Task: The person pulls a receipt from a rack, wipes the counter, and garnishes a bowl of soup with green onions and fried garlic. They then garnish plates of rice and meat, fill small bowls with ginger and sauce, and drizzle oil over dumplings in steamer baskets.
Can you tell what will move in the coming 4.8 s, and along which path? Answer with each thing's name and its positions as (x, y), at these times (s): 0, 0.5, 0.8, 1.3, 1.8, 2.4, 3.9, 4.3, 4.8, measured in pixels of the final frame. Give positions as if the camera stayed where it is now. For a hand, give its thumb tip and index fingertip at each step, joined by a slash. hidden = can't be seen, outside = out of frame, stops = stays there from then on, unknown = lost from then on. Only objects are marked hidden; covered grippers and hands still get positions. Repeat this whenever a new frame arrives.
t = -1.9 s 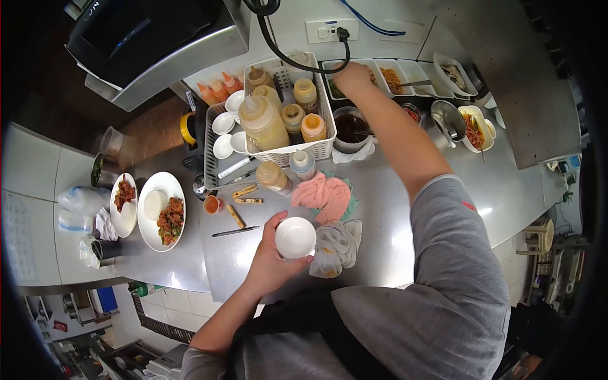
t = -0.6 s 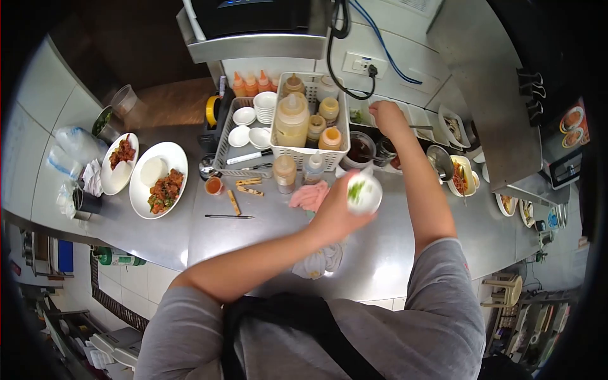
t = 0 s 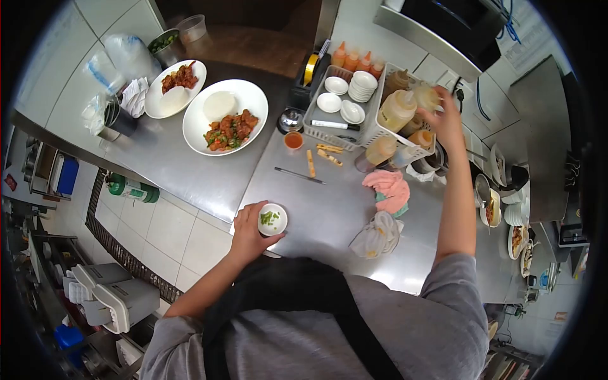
small white sauce cup: (338, 197) (250, 198) (248, 191) (247, 194) (236, 187) (235, 171) stops
squeeze bottle of orange sauce: (427, 101) (466, 243) (306, 238) (311, 224) (266, 214) (395, 96) (422, 113) stops
white tub of pale food pieces: (498, 165) (498, 165) (498, 165) (498, 165) (498, 165) (498, 165) (498, 165) (498, 164) (506, 187)
right hand: (421, 108)/(433, 88) (502, 234)/(495, 208) (302, 209)/(313, 186) (264, 223)/(256, 181) (232, 208)/(248, 175) (379, 89)/(397, 63) (486, 179)/(482, 173) (503, 177)/(499, 181) (507, 204)/(504, 204)

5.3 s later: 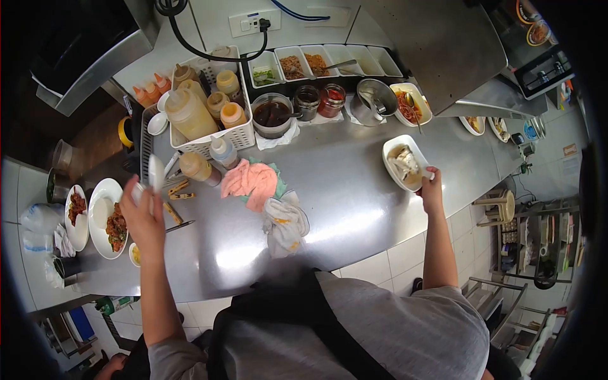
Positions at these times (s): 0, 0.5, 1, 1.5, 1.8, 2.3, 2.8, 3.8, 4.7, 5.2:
white tub of pale food pieces: (406, 163) (395, 152) stops
small white dish: (155, 175) (234, 237) (198, 245) (171, 250) stops
rectangular white container of ginger: hidden hidden (377, 53) (276, 246) (227, 294) (220, 298) (217, 293) (216, 292) (208, 299) (197, 301)
left hand: (156, 195)/(151, 188) (225, 257)/(223, 246) (214, 251)/(189, 229) (189, 258)/(156, 241) (229, 309)/(206, 271) (226, 306)/(207, 281) (222, 303)/(203, 276) (223, 302)/(202, 276) (216, 305)/(194, 285) (206, 310)/(182, 285)
right hand: (423, 177)/(428, 167) (367, 76)/(368, 65) (389, 71)/(390, 62) (319, 270)/(309, 272) (264, 297)/(261, 295) (246, 278)/(244, 275) (220, 264)/(222, 259) (241, 272)/(244, 266) (229, 282)/(234, 275) (195, 254)/(199, 249)

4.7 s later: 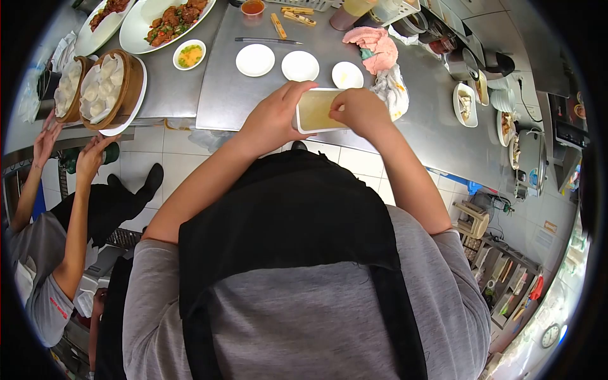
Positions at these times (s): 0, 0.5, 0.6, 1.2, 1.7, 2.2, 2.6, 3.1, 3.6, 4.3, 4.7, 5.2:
small white dish: (256, 61) (256, 61) (256, 61) (256, 61) (256, 61) (256, 61) (256, 60) (279, 58) (269, 55) (263, 63) stops
rectangular white container of ginger: (329, 111) (305, 110) (304, 112) (317, 111) (328, 111) (316, 110) (311, 107) (311, 107) (311, 107) (311, 107) (311, 112) (309, 113)
left hand: (312, 132)/(316, 88) (292, 135)/(287, 86) (289, 137)/(284, 89) (300, 136)/(300, 89) (309, 130)/(314, 87) (302, 134)/(300, 88) (258, 76)/(244, 38) (285, 77)/(282, 30) (283, 74)/(284, 37) (295, 128)/(286, 78) (292, 135)/(287, 87) (288, 136)/(284, 90)
right hand: (332, 114)/(338, 111) (305, 68)/(309, 67) (302, 68)/(303, 67) (333, 102)/(335, 99) (326, 112)/(330, 109) (327, 113)/(330, 109) (334, 106)/(334, 103) (284, 58)/(282, 51) (326, 82)/(321, 75) (321, 111)/(321, 108) (307, 68)/(311, 67) (313, 66)/(308, 59)

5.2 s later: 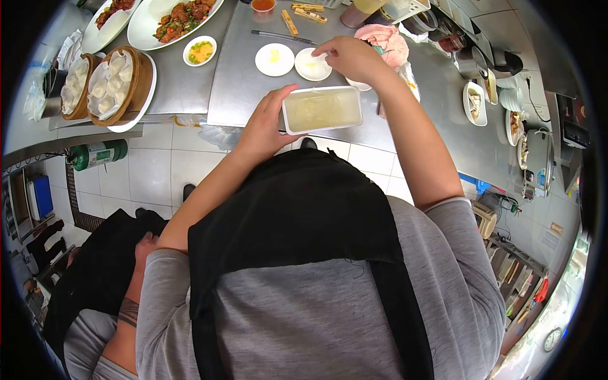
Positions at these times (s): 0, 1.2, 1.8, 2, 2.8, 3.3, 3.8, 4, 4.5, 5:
rectangular white container of ginger: (323, 110) (328, 112) (336, 111) (329, 105) (333, 110) (338, 110) (329, 107) (329, 111) (327, 112) (360, 101)
left hand: (301, 133)/(298, 86) (303, 131)/(306, 88) (309, 131)/(317, 89) (309, 127)/(308, 84) (314, 133)/(309, 88) (315, 131)/(315, 88) (311, 131)/(306, 88) (310, 134)/(303, 90) (308, 135)/(302, 90) (338, 123)/(340, 73)
right hand: (325, 63)/(321, 56) (338, 106)/(343, 100) (324, 118)/(328, 115) (337, 110)/(341, 106) (366, 78)/(366, 70) (324, 116)/(336, 107) (339, 105)/(346, 104) (331, 68)/(335, 68) (317, 66)/(318, 61) (361, 125)/(361, 65)

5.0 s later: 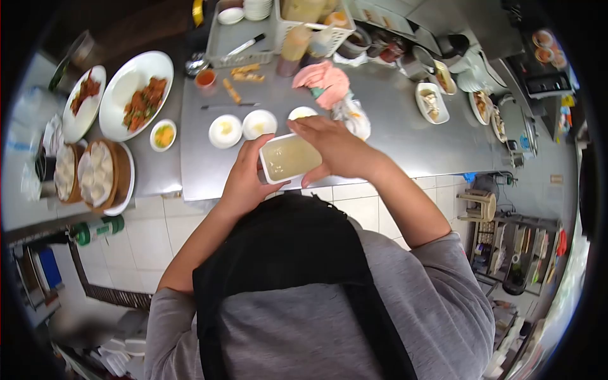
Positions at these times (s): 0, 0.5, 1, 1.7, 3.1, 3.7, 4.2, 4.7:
rectangular white container of ginger: (295, 157) (384, 134) (418, 90) (432, 38) hidden hidden hidden hidden
squeeze bottle of dark sauce: hidden hidden (332, 9) (332, 9) (332, 2) (383, 9) (257, 132) (264, 135)
left hand: (285, 180)/(274, 136) (372, 92)/(380, 94) (334, 82)/(335, 78) (299, 145)/(298, 142) (248, 137)/(244, 119) (203, 159)/(195, 145) (231, 150)/(213, 116) (228, 150)/(209, 120)
right hand: (306, 175)/(290, 122) (393, 156)/(382, 103) (424, 111)/(419, 72) (429, 28)/(441, 30) (319, 18)/(321, 15) (412, 11)/(417, 2) (239, 141)/(254, 127) (236, 149)/(248, 133)

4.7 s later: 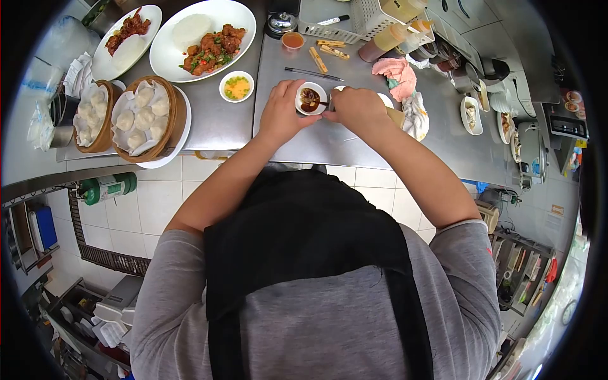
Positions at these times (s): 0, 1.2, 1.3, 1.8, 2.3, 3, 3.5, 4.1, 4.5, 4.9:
squeeze bottle of dark sauce: (372, 112) (402, 122) (402, 123) (397, 132) (427, 134) (430, 137) (418, 146) (483, 29) (420, 15) hidden
left hand: (316, 117)/(303, 82) (346, 119)/(344, 85) (344, 119)/(343, 85) (345, 121)/(344, 82) (375, 127)/(381, 88) (386, 112)/(386, 80) (376, 92)/(390, 95) (348, 121)/(351, 97) (273, 171)/(258, 155) (237, 159)/(220, 139)
right hand: (329, 118)/(342, 105) (362, 124)/(373, 113) (363, 124)/(374, 113) (364, 125)/(378, 120) (394, 126)/(407, 120) (399, 132)/(410, 126) (399, 128)/(405, 133) (458, 21)/(480, 19) (411, 13)/(408, 4) (422, 27)/(416, 9)

